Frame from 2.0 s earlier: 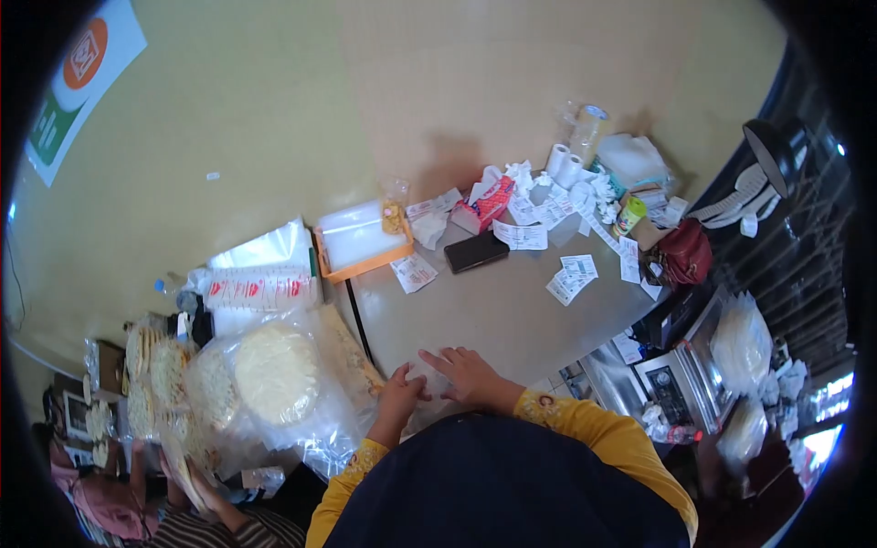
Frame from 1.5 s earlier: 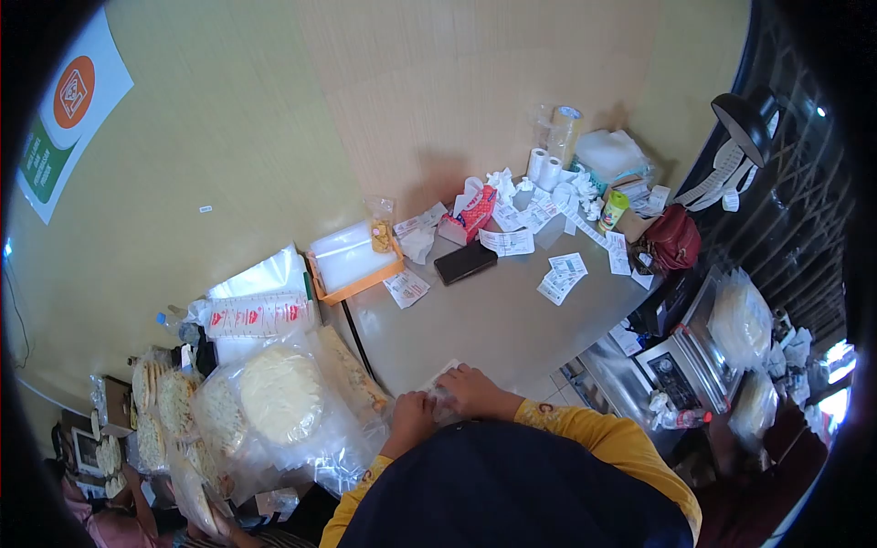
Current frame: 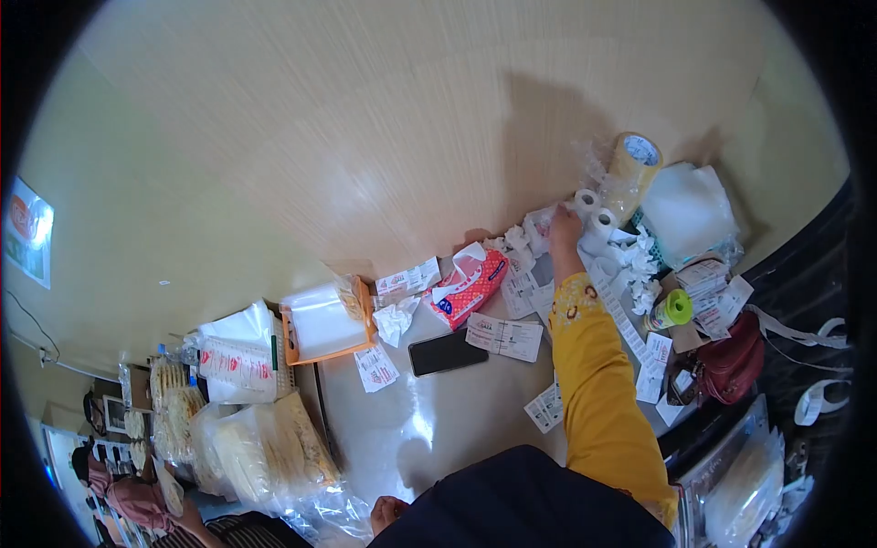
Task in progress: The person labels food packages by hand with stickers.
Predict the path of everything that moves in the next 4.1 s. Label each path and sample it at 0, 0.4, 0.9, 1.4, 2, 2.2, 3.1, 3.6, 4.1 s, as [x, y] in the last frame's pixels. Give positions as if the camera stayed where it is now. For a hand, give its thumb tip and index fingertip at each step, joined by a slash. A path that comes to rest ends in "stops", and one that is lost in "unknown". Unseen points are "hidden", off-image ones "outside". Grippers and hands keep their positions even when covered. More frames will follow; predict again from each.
small bunch of white labels: [547, 407] [547, 407] [560, 400] [536, 413] [539, 411] [534, 419] [568, 398] [608, 377] [667, 361]
left hand: [391, 497]/[396, 505] [397, 498]/[404, 504] [398, 501]/[401, 496] [379, 515]/[382, 510] [373, 522]/[375, 516] [384, 516]/[387, 509] [411, 497]/[415, 495] stops
right hand: [558, 200]/[552, 208] [548, 212]/[551, 212] [580, 373]/[600, 357] [548, 408]/[567, 381] [549, 405]/[568, 376] [542, 413]/[565, 388] [581, 393]/[587, 379] [613, 380]/[622, 362] [673, 358]/[687, 344]

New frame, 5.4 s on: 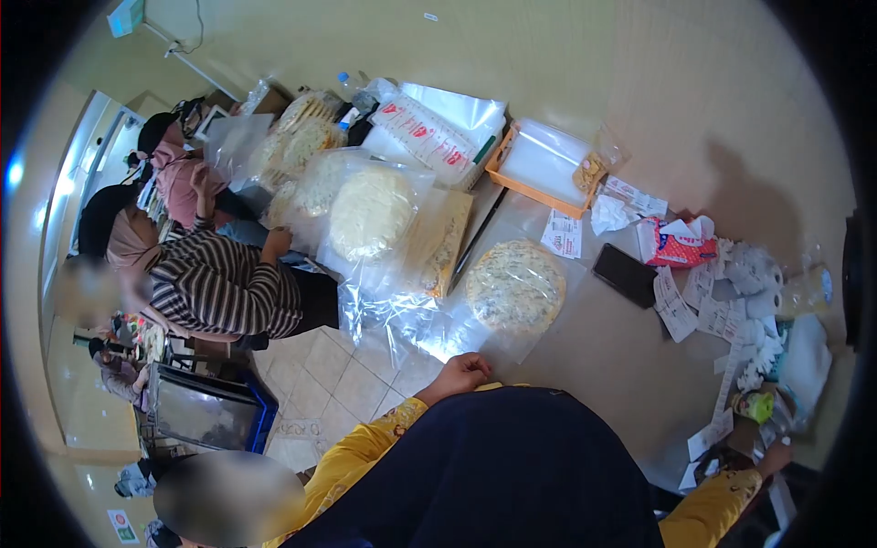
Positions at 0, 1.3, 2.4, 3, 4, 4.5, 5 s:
left hand: [485, 376]/[486, 374] [328, 298]/[330, 289] [375, 321]/[377, 321] [514, 340]/[515, 343] [275, 330]/[307, 298] [479, 386]/[478, 392] [497, 381]/[493, 388]
right hand: [781, 437]/[790, 438] [513, 324]/[528, 319] [576, 393]/[576, 392] [662, 409]/[663, 409] [770, 355]/[771, 326] [602, 396]/[604, 404] [673, 322]/[688, 302]

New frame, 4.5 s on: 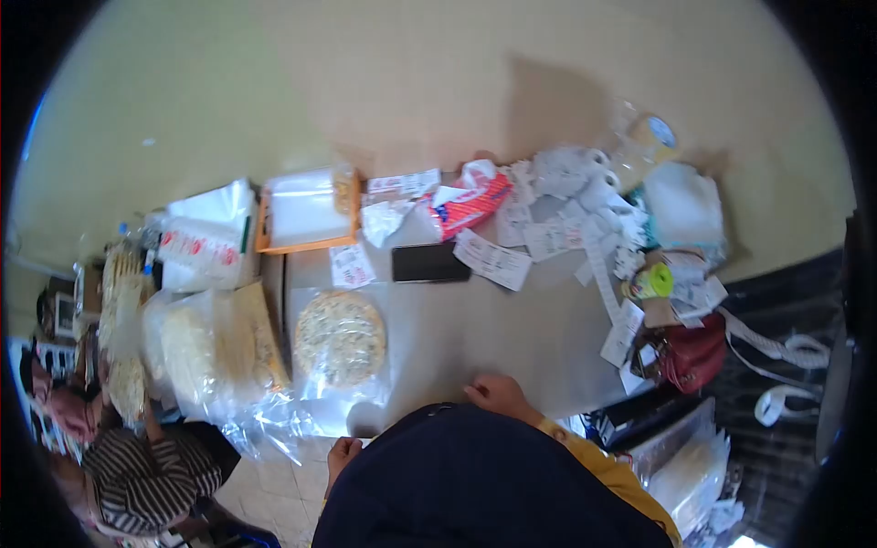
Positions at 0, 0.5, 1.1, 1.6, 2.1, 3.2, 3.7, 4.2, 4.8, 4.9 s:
wide white label sheet: [492, 259] [482, 255] [508, 264] [563, 284] [578, 297] stops
left hand: [360, 443]/[364, 448] [377, 426]/[379, 433] [378, 421]/[380, 429] [383, 394]/[385, 402] [401, 353]/[401, 361] [427, 332]/[425, 337] [436, 335]/[433, 340] [473, 355]/[469, 358] [407, 414]/[405, 414] [394, 417]/[394, 418]
right hand: [467, 390]/[478, 392] [500, 277]/[504, 250] [516, 290]/[536, 262] [567, 306]/[586, 268] [553, 237]/[555, 220] [560, 259]/[561, 230] [610, 329]/[623, 313] [508, 376]/[509, 363] [486, 469]/[496, 459] [474, 471]/[483, 462]

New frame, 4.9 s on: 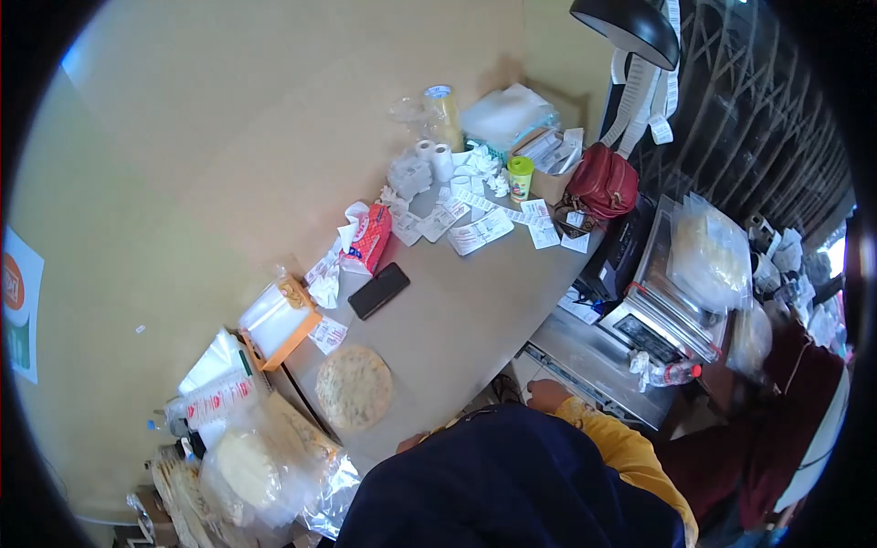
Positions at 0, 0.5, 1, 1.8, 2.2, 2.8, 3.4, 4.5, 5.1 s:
red tissue pack: [366, 238] [366, 238] [366, 238] [377, 235] [436, 197] [292, 305] [270, 326] stops
left hand: [426, 406]/[429, 410] [413, 408]/[416, 413] [416, 424]/[422, 428] [419, 419]/[426, 424] [418, 422]/[425, 425] [413, 427]/[421, 430] [363, 406]/[366, 408] [395, 445]/[404, 444] [419, 426]/[432, 431]
right hand: [526, 402]/[529, 393] [508, 388]/[512, 384] [477, 289]/[478, 285] [403, 218]/[405, 219] [458, 178]/[460, 179] [292, 250]/[292, 252] [397, 234]/[401, 212] [407, 231]/[409, 211] [400, 225]/[395, 213]

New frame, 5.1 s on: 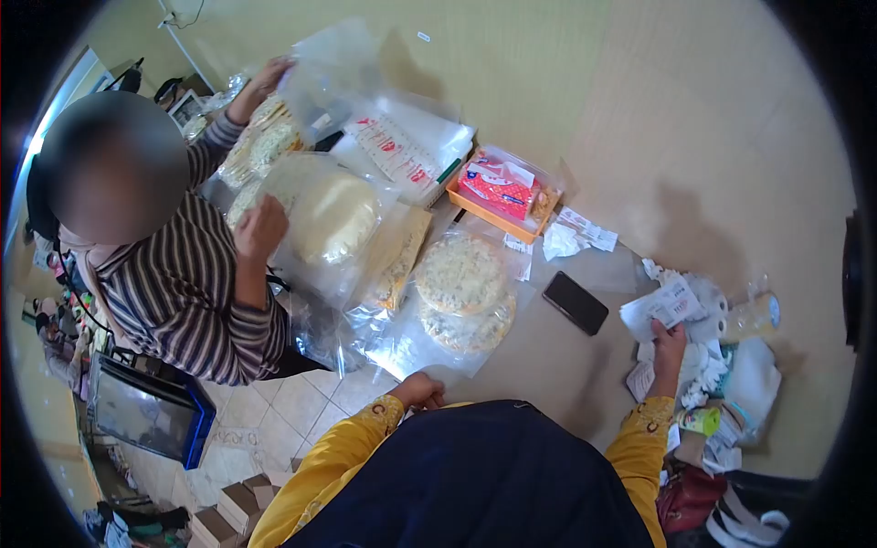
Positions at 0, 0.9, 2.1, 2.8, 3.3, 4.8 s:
bagged topped pizza: [460, 273] [460, 273] [460, 273] [460, 273] [457, 292] [616, 459]
stack of printed sticker sheets: [659, 308] [378, 363] [356, 355] [336, 360] [340, 357] [423, 367]
single white sticker: hidden hidden [433, 320] [469, 260] [470, 266] [628, 449]
left hand: [443, 390]/[440, 402] [353, 360]/[382, 365] [356, 363]/[370, 353] [330, 370]/[346, 360] [337, 373]/[352, 359] [416, 365]/[436, 366]
right hand: [655, 321]/[664, 309] [379, 383]/[387, 371] [428, 338]/[425, 340] [446, 271]/[444, 271] [472, 279]/[468, 272] [440, 374]/[447, 369]

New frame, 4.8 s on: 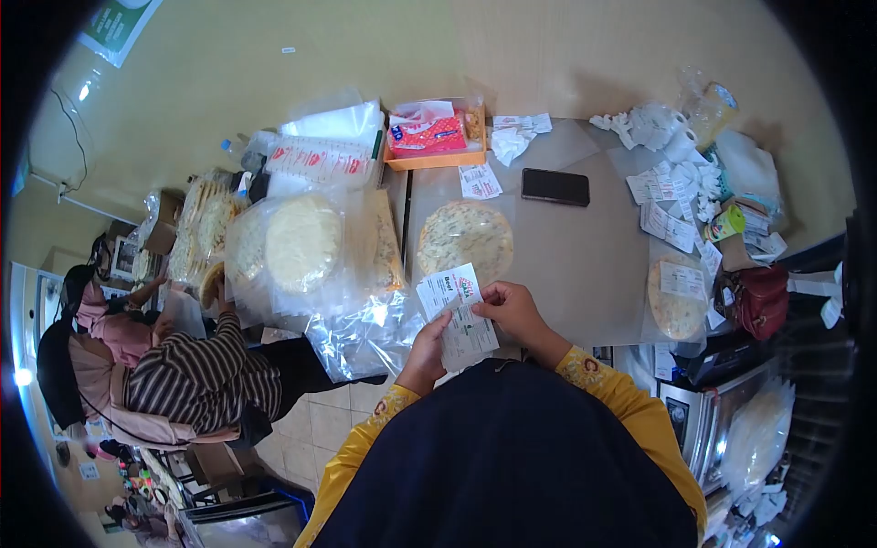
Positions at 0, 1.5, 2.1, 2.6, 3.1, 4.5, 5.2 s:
bagged topped pizza: [465, 241] [465, 241] [465, 241] [471, 289] [588, 313] [670, 306] [670, 306]
stack of printed sticker sheets: [456, 315] [452, 344] [439, 351] [403, 355] [435, 343] [372, 351] [311, 400]
single white sticker: hidden [488, 288] [476, 273] [473, 281] [593, 290] [674, 310] hidden
left hand: [449, 312]/[467, 305] [452, 344]/[472, 337] [434, 355]/[456, 343] [395, 365]/[417, 352] [434, 356]/[449, 339] [391, 362]/[387, 347] [321, 402]/[321, 388]
right hand: [475, 308]/[479, 301] [500, 301]/[501, 301] [481, 284]/[481, 282] [483, 313]/[475, 305] [620, 290]/[609, 281] [383, 339]/[391, 332] [330, 273]/[349, 277]

